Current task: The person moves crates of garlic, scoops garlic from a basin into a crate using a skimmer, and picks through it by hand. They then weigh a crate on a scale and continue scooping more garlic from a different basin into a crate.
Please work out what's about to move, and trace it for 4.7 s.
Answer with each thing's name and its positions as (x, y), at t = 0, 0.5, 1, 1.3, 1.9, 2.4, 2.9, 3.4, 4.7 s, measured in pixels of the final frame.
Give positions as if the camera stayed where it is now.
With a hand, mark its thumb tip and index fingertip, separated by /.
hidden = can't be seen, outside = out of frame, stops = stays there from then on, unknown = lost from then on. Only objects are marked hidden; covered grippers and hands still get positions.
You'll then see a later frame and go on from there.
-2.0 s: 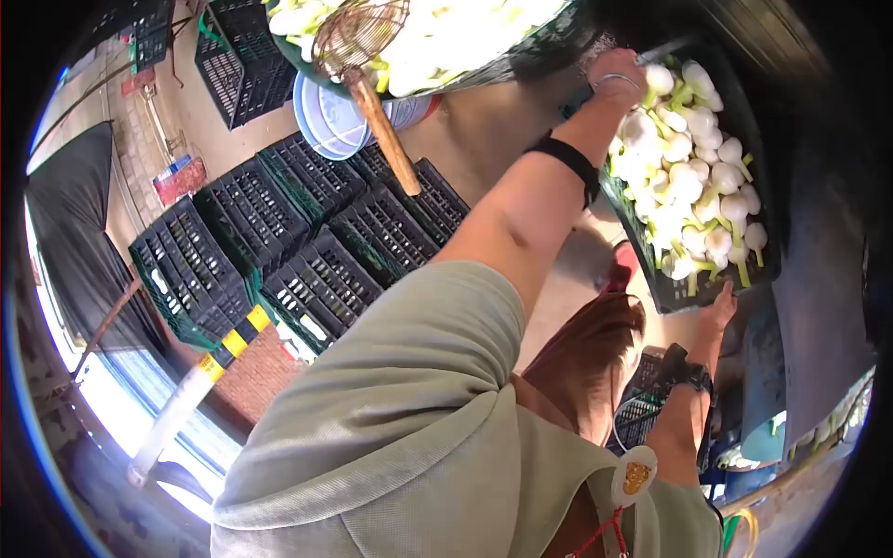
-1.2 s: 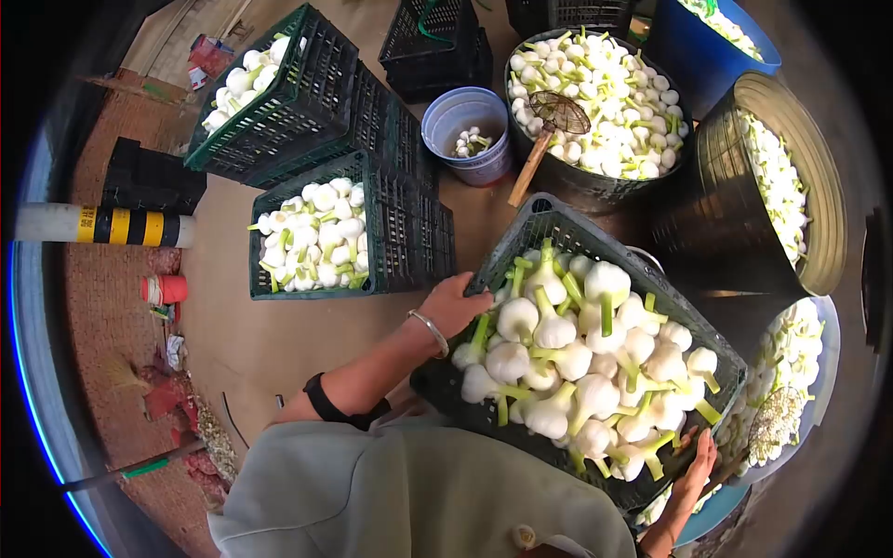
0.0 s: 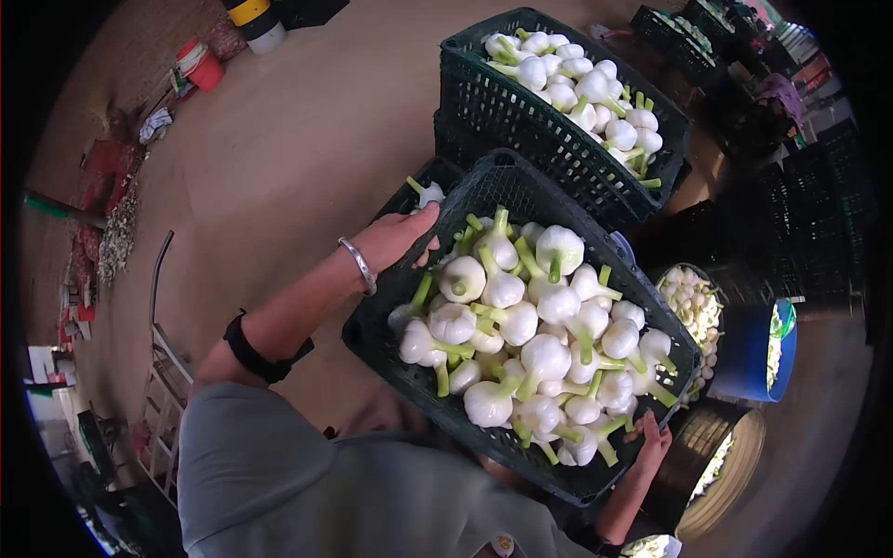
dark green crate full of garlic: (523, 331) (524, 330) (543, 338) (529, 305) (509, 241) (509, 241) (479, 213) (508, 247) (537, 246)
left hand: (435, 205)/(432, 247) (414, 215)/(415, 208) (433, 251)/(432, 234) (394, 198)/(403, 186) (425, 165)/(425, 158) (443, 149)/(434, 128) (396, 117)/(383, 97) (402, 124)/(388, 138) (647, 407)/(679, 412)
right hand: (650, 412)/(645, 420) (650, 412)/(643, 421) (654, 412)/(647, 417) (660, 380)/(651, 384) (616, 455)/(630, 448) (321, 509)/(322, 505) (421, 549)/(422, 546) (571, 367)/(598, 349) outside/(358, 542)

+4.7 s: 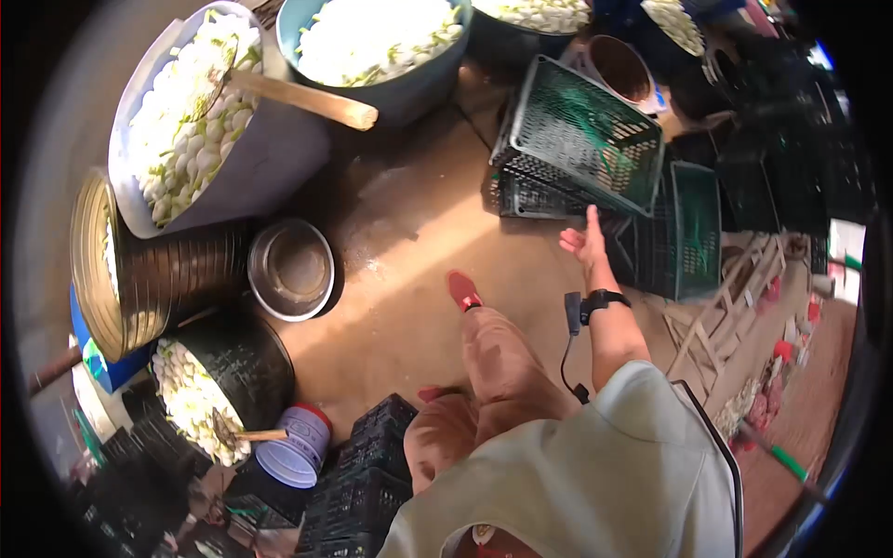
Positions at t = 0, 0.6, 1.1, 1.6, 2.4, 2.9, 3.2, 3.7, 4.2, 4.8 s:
dark green perforated plastic crate: (583, 139) (544, 176) (319, 264) (240, 290) stops
small wire skimmer with short wooden handle: (244, 434) (244, 434) (244, 434) (249, 438) (117, 440) (105, 317) (109, 305) (109, 301) (99, 297) (69, 345)
large wire skimmer with long wooden handle: (258, 86) (258, 86) (258, 86) (258, 86) (163, 141) (97, 237) (126, 245) (125, 251) (116, 256) (93, 270)
scoop of white garlic bulbs: hidden hidden hidden hidden hidden hidden hidden (138, 245) (130, 238) (91, 247)
left hand: (275, 551)/(249, 550) (327, 484)/(306, 474) (266, 436)/(253, 453) (268, 431)/(258, 440) (132, 442)/(129, 442) (105, 312)/(108, 313) (117, 308)/(111, 311) (115, 308)/(122, 305) (108, 308)/(108, 302) (80, 356)/(76, 346)
right hand: (591, 206)/(583, 223) (552, 234)/(549, 230) (357, 307)/(363, 306) (263, 329)/(272, 330) (153, 226)/(162, 204) (81, 279)/(84, 262) (108, 273)/(113, 257) (110, 274)/(111, 270) (98, 282)/(102, 273) (72, 324)/(79, 302)

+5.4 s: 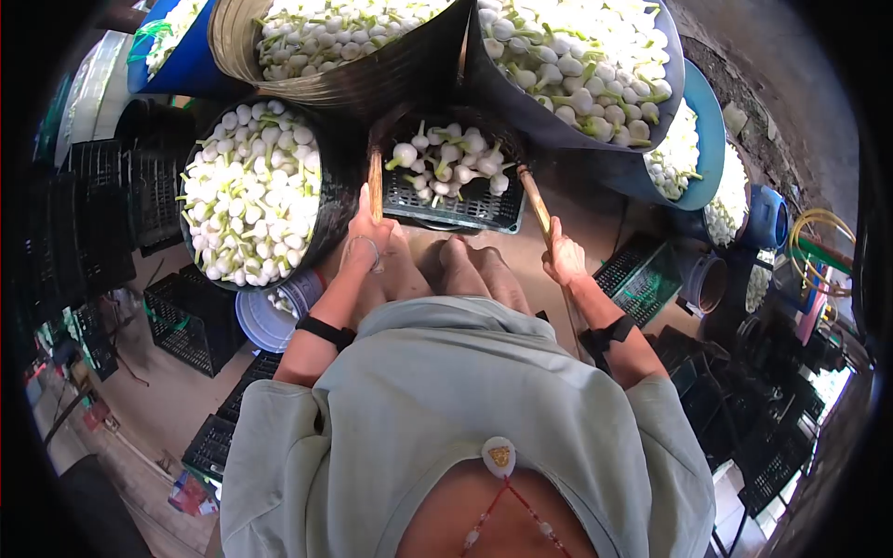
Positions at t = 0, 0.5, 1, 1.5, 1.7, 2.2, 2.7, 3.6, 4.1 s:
small wire skimmer with short wooden handle: (377, 170) (228, 42) (267, 36) (266, 34) (272, 31) (291, 21) (272, 9) (347, 175) (218, 246)
large wire skimmer with long wooden handle: (530, 188) (487, 25) (394, 20) (377, 13) (364, 20) (389, 23) (434, 17) (537, 190) (616, 91)
scoop of white garlic bulbs: hidden hidden hidden (308, 6) (308, 5) outside outside (461, 173) hidden
left hand: (383, 227)/(363, 188) (242, 79)/(226, 56) (276, 50)/(261, 46) (276, 41)/(270, 43) (282, 37)/(272, 37) (300, 30)/(292, 29) (293, 30)/(282, 19) (365, 239)/(336, 206) (251, 263)/(224, 266)
right hand: (548, 257)/(555, 221) (472, 101)/(490, 75) (371, 17)/(389, 10) (358, 17)/(364, 16) (345, 20)/(351, 21) (372, 21)/(377, 20) (421, 26)/(422, 16) (549, 251)/(559, 212) (611, 130)/(619, 112)

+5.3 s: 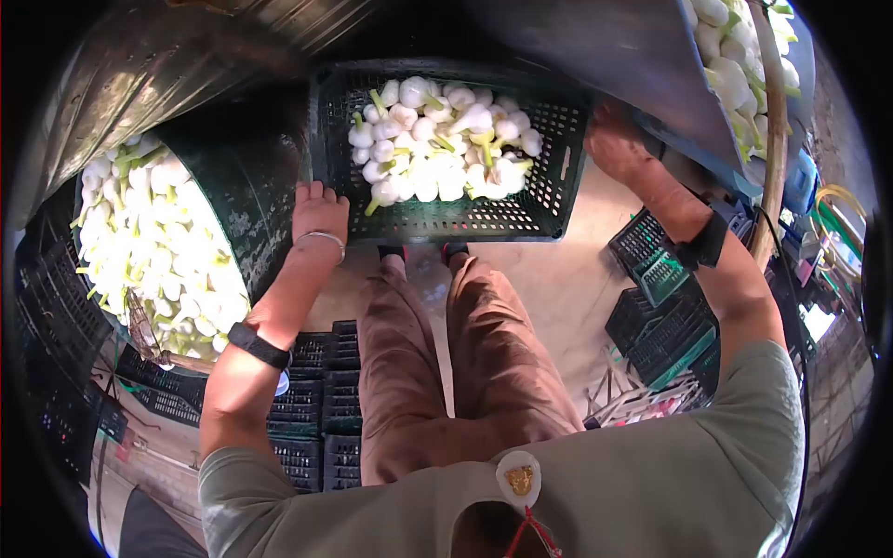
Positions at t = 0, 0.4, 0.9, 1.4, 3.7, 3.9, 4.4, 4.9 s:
small wire skimmer with short wooden handle: (165, 356) (165, 356) (165, 356) (165, 356) (165, 356) (165, 356) (165, 381) (210, 445)
left hand: (339, 219)/(342, 207) (390, 201)/(383, 184) (368, 230)/(366, 215) (422, 160)/(432, 146) (330, 321)/(309, 298) (260, 383)/(227, 385) (208, 383)/(197, 387) (237, 474)/(232, 474)
right hand: (598, 142)/(597, 139) (509, 202)/(510, 195) (554, 251)/(555, 238) (452, 157)/(441, 135) (626, 237)/(632, 229) (603, 241)/(604, 226) (238, 418)/(210, 383) (214, 443)/(224, 444)

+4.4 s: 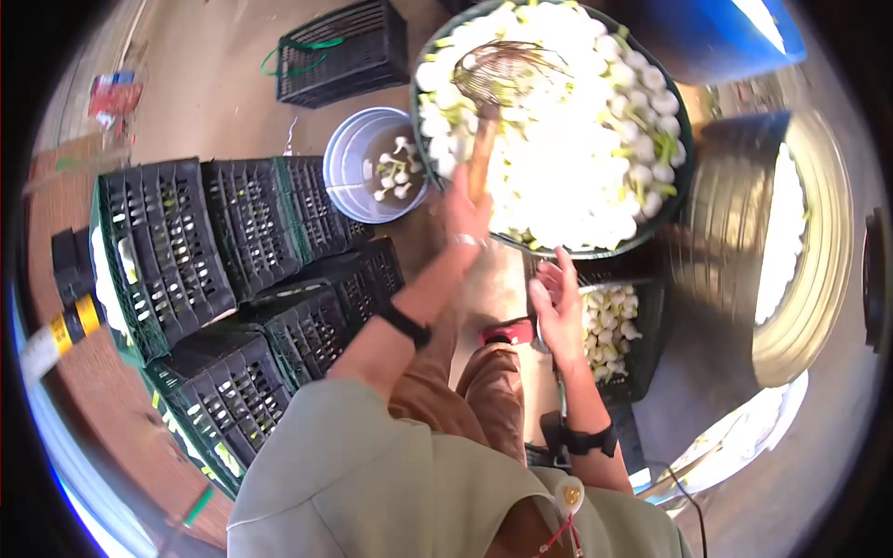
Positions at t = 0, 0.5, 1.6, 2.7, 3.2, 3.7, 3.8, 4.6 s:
small wire skimmer with short wooden handle: (487, 123) (357, 153) (397, 175) (385, 165) (380, 167) (382, 167) (383, 169) (499, 244)
small bunch of garlic bulbs: (393, 169) (393, 169) (393, 169) (378, 156) (368, 158) (362, 170) (359, 173) (418, 187)
left hand: (486, 193)/(465, 165) (359, 225)/(322, 198) (368, 249)/(369, 248) (359, 190)/(349, 182) (337, 132)/(339, 128) (345, 140)/(353, 134) (345, 141)/(351, 134) (340, 126)/(323, 112)
right hand: (534, 286)/(560, 253) (370, 168)/(366, 183) (398, 184)/(397, 192) (400, 179)/(394, 187) (407, 193)/(396, 202) (415, 202)/(405, 213) (419, 208)/(408, 219) (531, 328)/(500, 321)

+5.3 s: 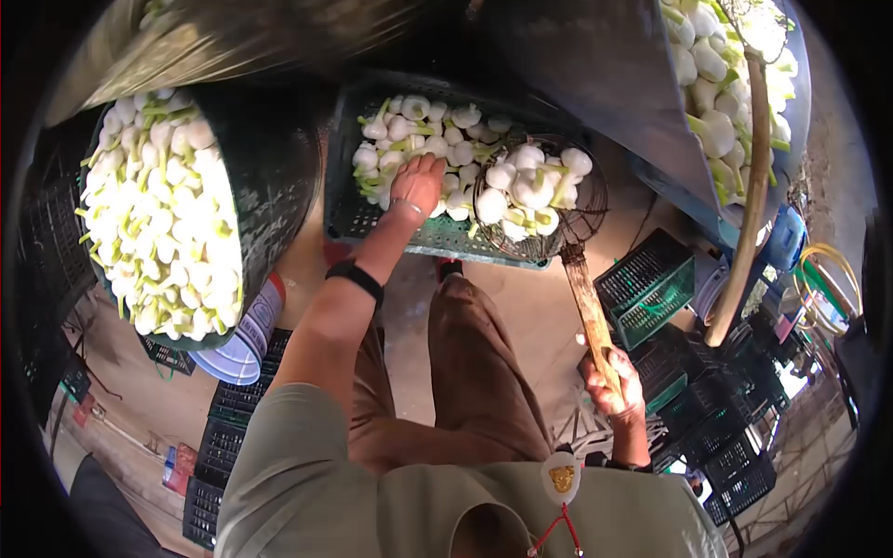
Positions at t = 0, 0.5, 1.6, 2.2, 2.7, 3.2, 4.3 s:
small wire skimmer with short wooden handle: (573, 261) (565, 273) (511, 173) (540, 198) (519, 218) (566, 276) (449, 335)
small bunch of garlic bulbs: (532, 188) (517, 216) (487, 195) hidden hidden hidden hidden
left hand: (437, 183)/(440, 165) (449, 171)/(450, 161) (447, 201)/(462, 172) (456, 160)/(447, 132) (433, 164)/(441, 131) (484, 143)/(484, 116) (542, 431)/(545, 392)
right hand: (614, 351)/(584, 339) (606, 348)/(578, 340) (533, 262)/(547, 234) (543, 300)/(550, 271) (583, 300)/(556, 294) (599, 365)/(570, 351) (568, 457)/(544, 425)

